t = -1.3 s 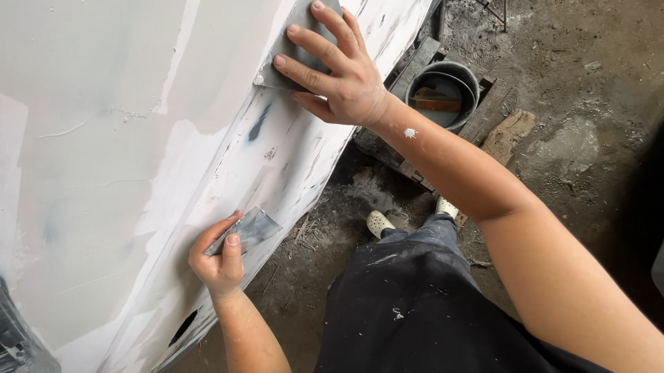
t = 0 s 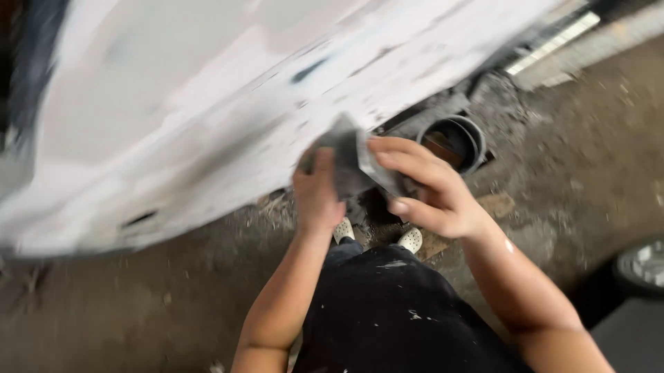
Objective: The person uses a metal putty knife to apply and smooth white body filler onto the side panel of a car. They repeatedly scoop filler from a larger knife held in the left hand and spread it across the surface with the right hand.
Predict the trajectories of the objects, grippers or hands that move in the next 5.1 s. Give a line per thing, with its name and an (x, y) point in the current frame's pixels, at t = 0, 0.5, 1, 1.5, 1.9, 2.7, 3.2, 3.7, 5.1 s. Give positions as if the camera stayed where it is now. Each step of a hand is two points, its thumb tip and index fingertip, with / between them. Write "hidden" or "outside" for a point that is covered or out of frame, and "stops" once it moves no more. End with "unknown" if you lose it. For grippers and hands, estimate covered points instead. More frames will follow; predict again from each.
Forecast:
wide metal putty scraper: (382, 171) (380, 163) (386, 135) (395, 60) (400, 68) (407, 53) (369, 165) (358, 180) (404, 63)
small filler-stained metal scraper: (340, 157) (329, 173) (313, 195) (291, 197) (298, 194) (299, 191) (319, 158) (315, 174) (291, 189)
left hand: (320, 152)/(325, 139) (342, 176)/(342, 157) (297, 216)/(298, 199) (276, 198)/(277, 182) (283, 195)/(286, 179) (282, 192)/(286, 176) (295, 151)/(305, 133) (303, 181)/(305, 162) (272, 194)/(274, 176)
right hand: (395, 204)/(375, 163) (382, 191)/(376, 160) (371, 170)/(368, 136) (378, 101)/(385, 63) (378, 115)/(380, 73) (389, 99)/(390, 60) (377, 196)/(362, 158) (346, 217)/(334, 186) (387, 108)/(381, 70)

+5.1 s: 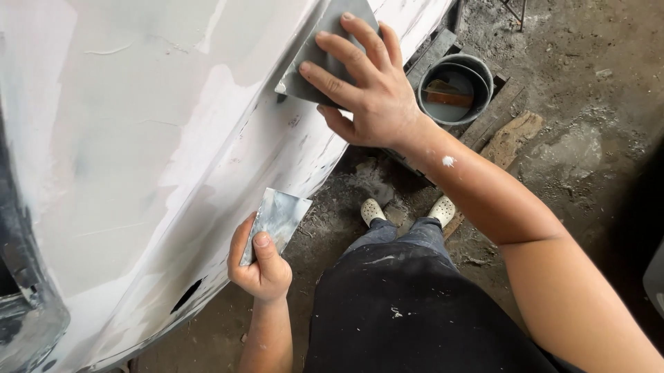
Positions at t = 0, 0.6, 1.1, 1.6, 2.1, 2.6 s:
wide metal putty scraper: (327, 54) (328, 47) (322, 207) (327, 168) (312, 82) (313, 74)
small filler-stained metal scraper: (276, 223) (276, 223) (279, 206) (249, 227) (236, 245) (242, 245)
left hand: (260, 236)/(254, 217) (259, 234)/(255, 214) (252, 217)/(253, 195) (243, 237)/(234, 217) (221, 261)/(208, 241) (224, 259)/(215, 238)
right hand: (332, 103)/(307, 72) (328, 96)/(307, 66) (344, 234)/(313, 204) (332, 220)/(304, 201) (309, 135)/(288, 105) (313, 122)/(292, 92)

